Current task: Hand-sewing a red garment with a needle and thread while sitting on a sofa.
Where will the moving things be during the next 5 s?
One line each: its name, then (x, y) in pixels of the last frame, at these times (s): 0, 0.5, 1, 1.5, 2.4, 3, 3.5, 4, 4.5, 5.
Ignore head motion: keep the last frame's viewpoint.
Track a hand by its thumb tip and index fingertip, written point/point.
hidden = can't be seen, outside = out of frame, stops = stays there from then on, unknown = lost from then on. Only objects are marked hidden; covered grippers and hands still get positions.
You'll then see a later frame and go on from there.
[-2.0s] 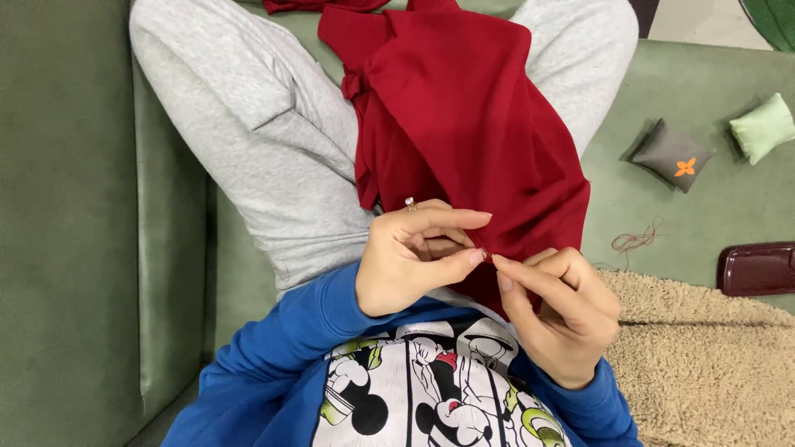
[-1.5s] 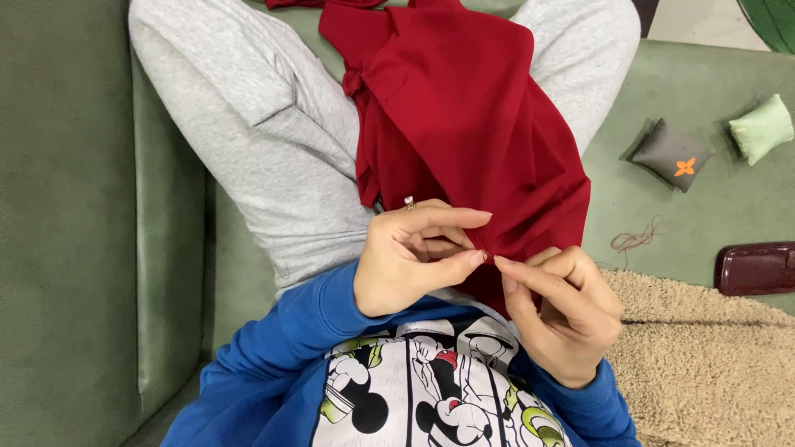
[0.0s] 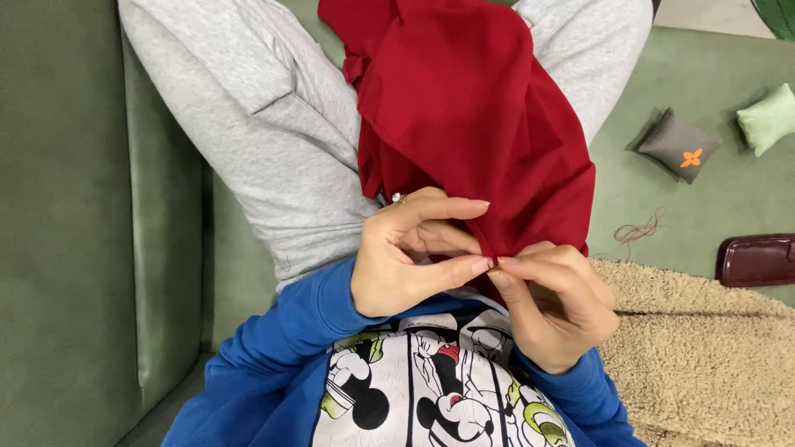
sewing needle with thread: (493, 266) (481, 262) (483, 267) (483, 272) (479, 257) (474, 263) (471, 260) (473, 262) (472, 269) (473, 271)
left hand: (484, 268)/(480, 206) (473, 248)/(472, 216) (475, 260)/(474, 218) (478, 271)/(476, 221) (462, 238)/(463, 215) (460, 255)/(458, 212) (457, 249)/(453, 203) (461, 255)/(460, 212) (464, 262)/(463, 213) (466, 266)/(465, 210)
right hand: (492, 263)/(508, 260) (491, 264)/(498, 256) (485, 271)/(499, 261) (474, 279)/(497, 267) (489, 256)/(496, 251) (485, 268)/(487, 256) (484, 264)/(486, 253) (480, 265)/(487, 252) (477, 269)/(483, 261) (476, 261)/(484, 266)

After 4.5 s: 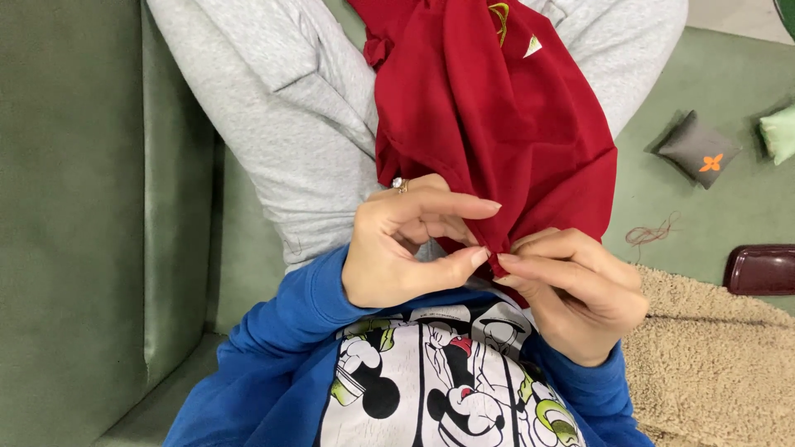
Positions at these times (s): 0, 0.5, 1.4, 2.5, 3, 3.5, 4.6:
red garment: (491, 119) (490, 119) (487, 117) (490, 118) (489, 119) (489, 119) (487, 140)
sewing needle with thread: (494, 263) (496, 265) (488, 250) (492, 260) (492, 264) (490, 262) (672, 142)
left hand: (488, 256)/(491, 206) (490, 260)/(493, 202) (476, 240)/(476, 198) (483, 254)/(485, 214) (482, 258)/(485, 215) (483, 256)/(492, 207) (501, 251)/(502, 250)
right hand: (499, 264)/(506, 256) (499, 256)/(507, 261) (505, 253)/(501, 242) (507, 260)/(506, 255) (499, 258)/(508, 258) (505, 254)/(507, 257) (683, 147)/(679, 166)

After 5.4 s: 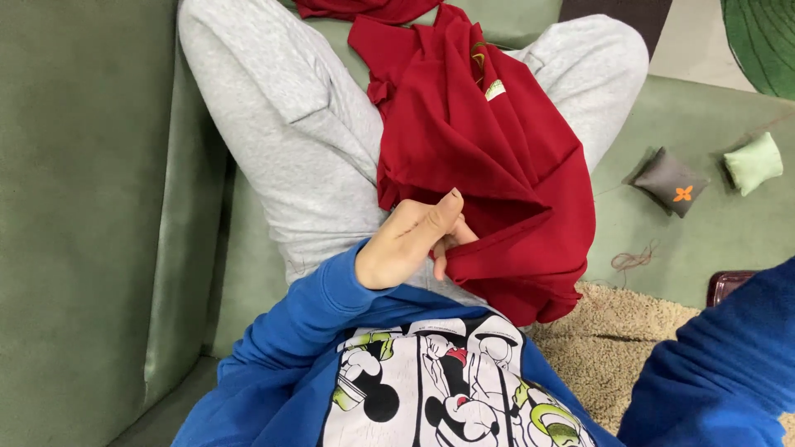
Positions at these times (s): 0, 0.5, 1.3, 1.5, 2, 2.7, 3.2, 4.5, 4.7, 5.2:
red garment: (482, 161) (486, 164) (479, 165) (500, 180) (434, 121) (392, 123) stops
sewing needle with thread: hidden hidden (580, 273) (618, 287) (494, 256) (425, 263) (390, 240) (390, 253) stops
left hand: (457, 197)/(484, 259) (475, 248)/(470, 251) (499, 182)/(471, 227) (408, 48)/(453, 55) outside (379, 235)/(373, 197) (381, 243)/(372, 204) (387, 254)/(376, 218) stops

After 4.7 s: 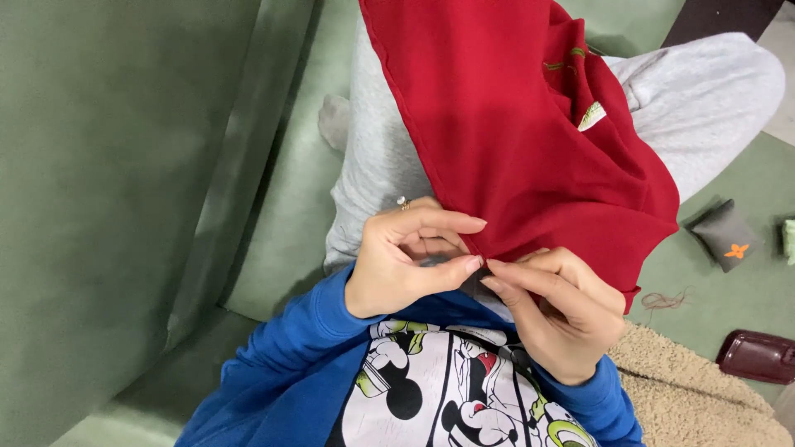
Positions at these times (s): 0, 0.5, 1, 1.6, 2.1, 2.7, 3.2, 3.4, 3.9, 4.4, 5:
left hand: (477, 266)/(478, 224) (481, 271)/(479, 223) (470, 248)/(467, 216) (471, 258)/(466, 214) (471, 264)/(467, 218) (473, 274)/(468, 217) (462, 248)/(458, 216) (461, 252)/(457, 217) (465, 262)/(461, 219) (465, 263)/(458, 220) (465, 267)/(458, 228)
right hand: (486, 272)/(497, 261) (482, 271)/(500, 266) (489, 265)/(502, 260) (491, 263)/(497, 256) (479, 273)/(493, 264) (467, 279)/(497, 268) (478, 265)/(489, 256) (475, 267)/(488, 255) (476, 269)/(488, 262) (478, 268)/(489, 263) (460, 280)/(486, 267)

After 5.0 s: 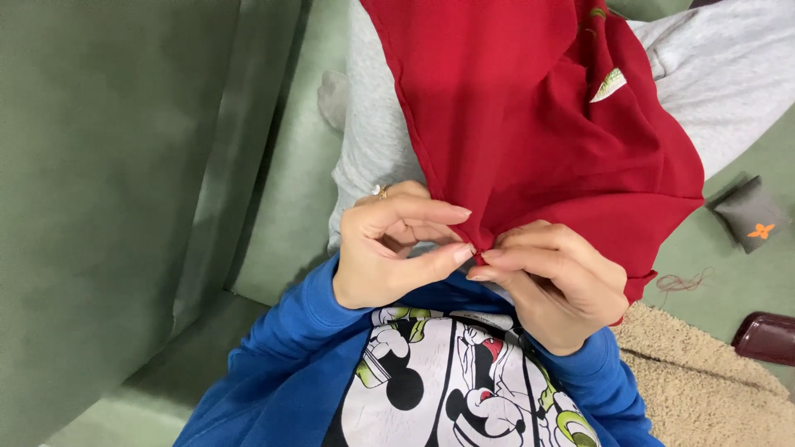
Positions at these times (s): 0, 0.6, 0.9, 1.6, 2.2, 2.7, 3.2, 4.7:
red garment: (534, 124) (534, 124) (532, 122) (529, 124) (529, 124) (539, 125) (533, 124) (542, 151)
sewing needle with thread: (478, 258) (478, 249) (475, 247) (471, 252) (473, 252) (475, 209) (528, 125) hidden
left hand: (469, 255)/(461, 213) (471, 249)/(460, 201) (456, 230)/(453, 197) (461, 247)/(456, 199) (465, 253)/(458, 199) (458, 203)/(460, 162) (461, 198)/(464, 141) (457, 210)/(462, 200)
right hand: (464, 269)/(492, 255) (470, 253)/(488, 237) (474, 250)/(487, 239) (470, 258)/(486, 246) (465, 261)/(487, 250) (462, 192)/(481, 199) (528, 121)/(533, 137) outside/(771, 84)

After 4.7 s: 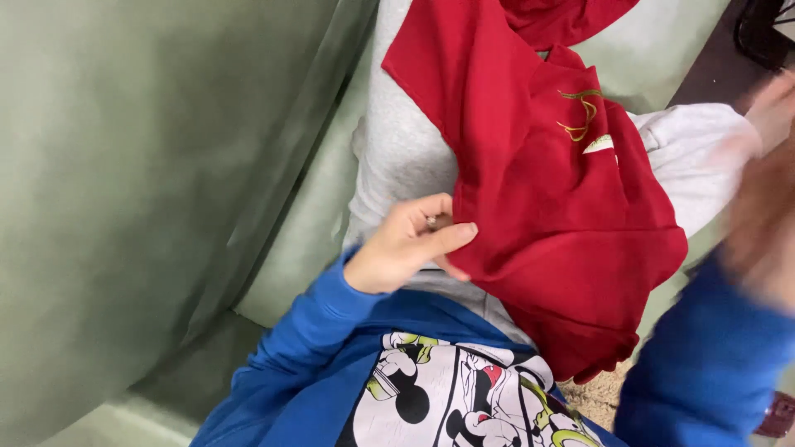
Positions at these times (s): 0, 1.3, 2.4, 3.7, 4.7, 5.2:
red garment: (547, 186) (546, 177) (548, 173) (552, 170) stops
sewing needle with thread: hidden (495, 262) (490, 279) (482, 264) (484, 275) (487, 266)
left hand: (470, 232)/(474, 224) (483, 258)/(482, 219) (484, 272)/(484, 235) (476, 257)/(471, 223) (480, 272)/(477, 228) (481, 266)/(474, 219)
right hand: (778, 156)/(736, 149) (504, 265)/(510, 259) (492, 272)/(504, 269) (494, 267)/(500, 262) (483, 279)/(497, 269) (487, 267)/(499, 254)

